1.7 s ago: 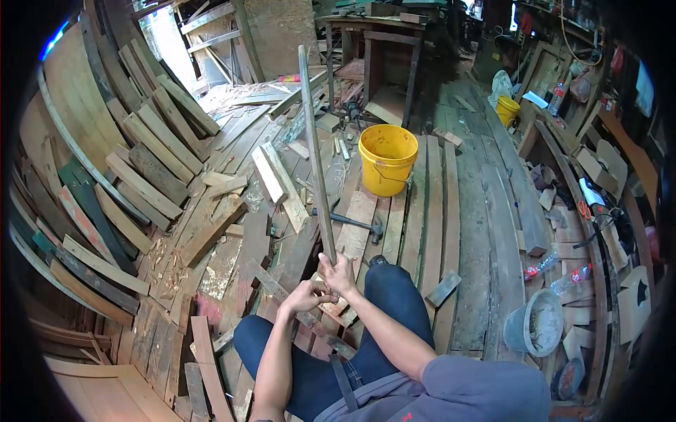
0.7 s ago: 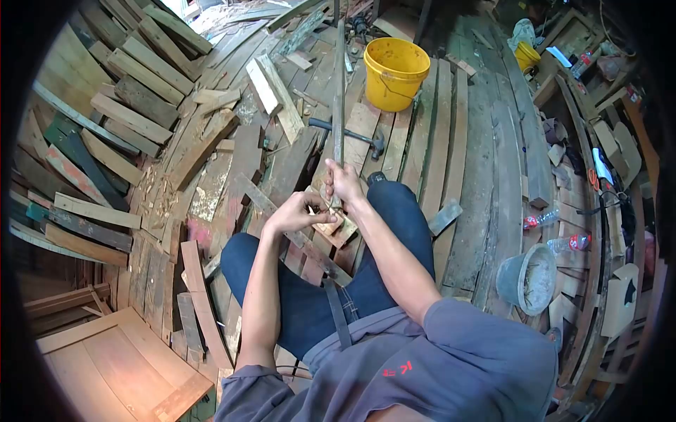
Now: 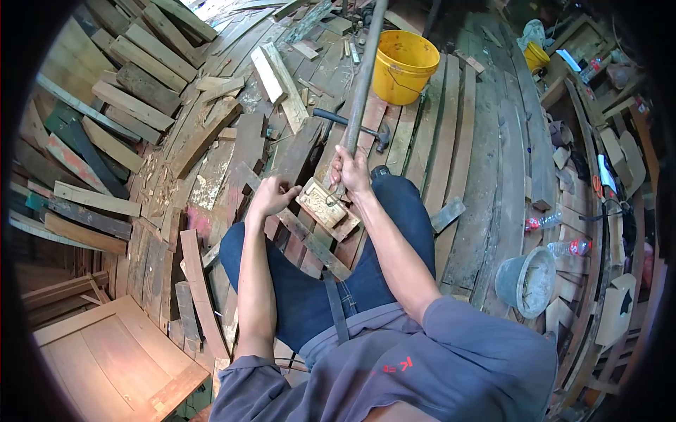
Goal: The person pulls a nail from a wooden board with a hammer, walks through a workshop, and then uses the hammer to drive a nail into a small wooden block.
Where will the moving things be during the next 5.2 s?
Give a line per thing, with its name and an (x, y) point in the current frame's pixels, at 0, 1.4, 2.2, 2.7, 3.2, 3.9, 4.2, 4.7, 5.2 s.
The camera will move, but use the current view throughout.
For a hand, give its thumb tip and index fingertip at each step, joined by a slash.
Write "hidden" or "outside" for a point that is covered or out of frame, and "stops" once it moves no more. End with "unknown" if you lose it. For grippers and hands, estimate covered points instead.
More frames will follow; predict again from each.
long wooden stick: (361, 95) (350, 6) (383, 64) (394, 110) (397, 115) (313, 122) (287, 144) (272, 149) (269, 151)
left hand: (302, 188)/(290, 192) (301, 181)/(291, 184) (295, 182)/(293, 182) (295, 182)/(292, 183) (295, 183)/(291, 183) (308, 120)/(292, 101) (281, 109)/(259, 106) (250, 119)/(245, 117) (248, 121)/(243, 121)
right hand: (339, 146)/(340, 157) (342, 172)/(349, 181) (353, 155)/(349, 171) (379, 163)/(346, 190) (395, 193)/(358, 224) (328, 182)/(312, 217) (304, 192)/(298, 222) (294, 195)/(303, 228) (289, 198)/(300, 226)

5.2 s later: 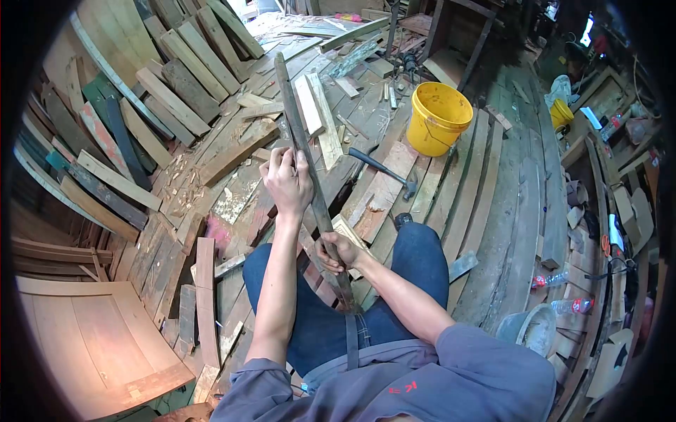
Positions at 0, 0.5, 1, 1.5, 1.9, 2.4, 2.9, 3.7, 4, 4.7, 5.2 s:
long wooden stick: (313, 185) (329, 183) (345, 184) (338, 185) (331, 186) (329, 187) (332, 190) (340, 184) (395, 175) (556, 229) (519, 266)
left hand: (302, 154)/(296, 152) (289, 159)/(295, 150) (303, 161)/(296, 152) (307, 158)/(302, 148) (311, 159)/(305, 149) (305, 159)/(299, 150) (308, 161)/(303, 155) (306, 165)/(306, 165) (297, 165)/(297, 164) (301, 167)/(301, 168) (309, 171)/(309, 171)
right hand: (325, 231)/(329, 259) (343, 221)/(338, 254) (365, 219)/(353, 258) (360, 219)/(349, 258) (353, 222)/(347, 261) (352, 222)/(346, 262) (353, 222)/(348, 260) (359, 213)/(348, 250) (416, 193)/(383, 211) (603, 201)/(600, 208) (517, 260)/(525, 263)

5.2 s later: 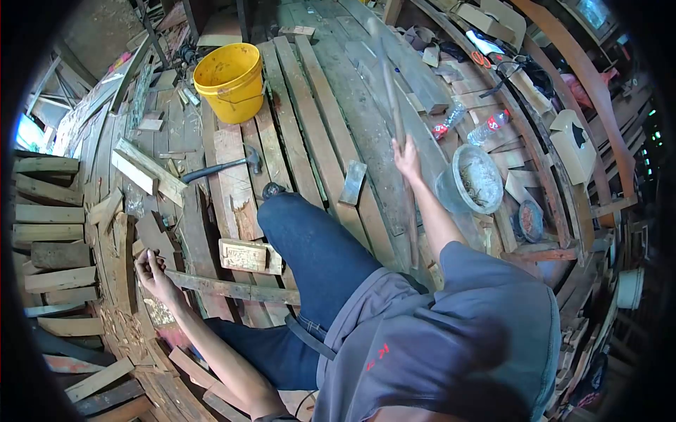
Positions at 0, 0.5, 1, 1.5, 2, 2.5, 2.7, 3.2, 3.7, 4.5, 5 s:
long wooden stick: (401, 142) (396, 194) (393, 195) (392, 187) hidden hidden hidden hidden hidden hidden hidden
small pale wooden block: (243, 256) (243, 256) (243, 256) (243, 256) (243, 256) (243, 256) (243, 256) (238, 254) (225, 247) (150, 313) (152, 340)
metal nail: hidden hidden hidden hidden (197, 231) (206, 252) (220, 242) (221, 218) (220, 209) (199, 251) (204, 278)
left hand: (149, 253)/(150, 251) (159, 246)/(159, 244) (166, 240)/(165, 238) (168, 238)/(170, 238) (196, 237)/(193, 235) (201, 252)/(197, 249) (201, 252)/(197, 250) (249, 245)/(231, 257) (239, 245)/(217, 265) (164, 326)/(149, 342) (169, 351)/(152, 365)
right hand: (395, 139)/(406, 134) (395, 201)/(403, 195) (391, 212)/(399, 203) (386, 193)/(393, 186) (216, 228)/(217, 220) (215, 256)/(214, 251) (217, 242)/(218, 238) (221, 220)/(224, 220) (223, 215)/(226, 217) (204, 255)/(207, 258) (204, 276)/(207, 280)

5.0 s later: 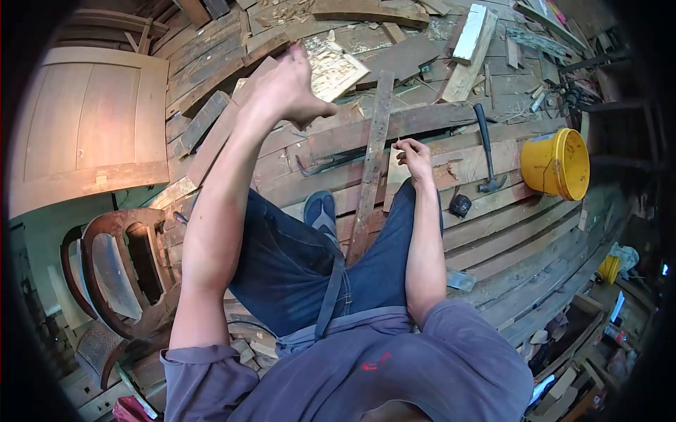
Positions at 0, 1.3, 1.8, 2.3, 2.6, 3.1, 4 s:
small pale wooden block: (332, 72) (356, 104) (204, 250) (425, 13) (465, 28) (357, 148) (551, 300)
left hand: (328, 106)/(295, 66) (370, 210)/(314, 99) (196, 418)/(135, 281) unknown
right hand: (400, 142)/(395, 144) (523, 362)/(517, 366) outside outside outside outside outside

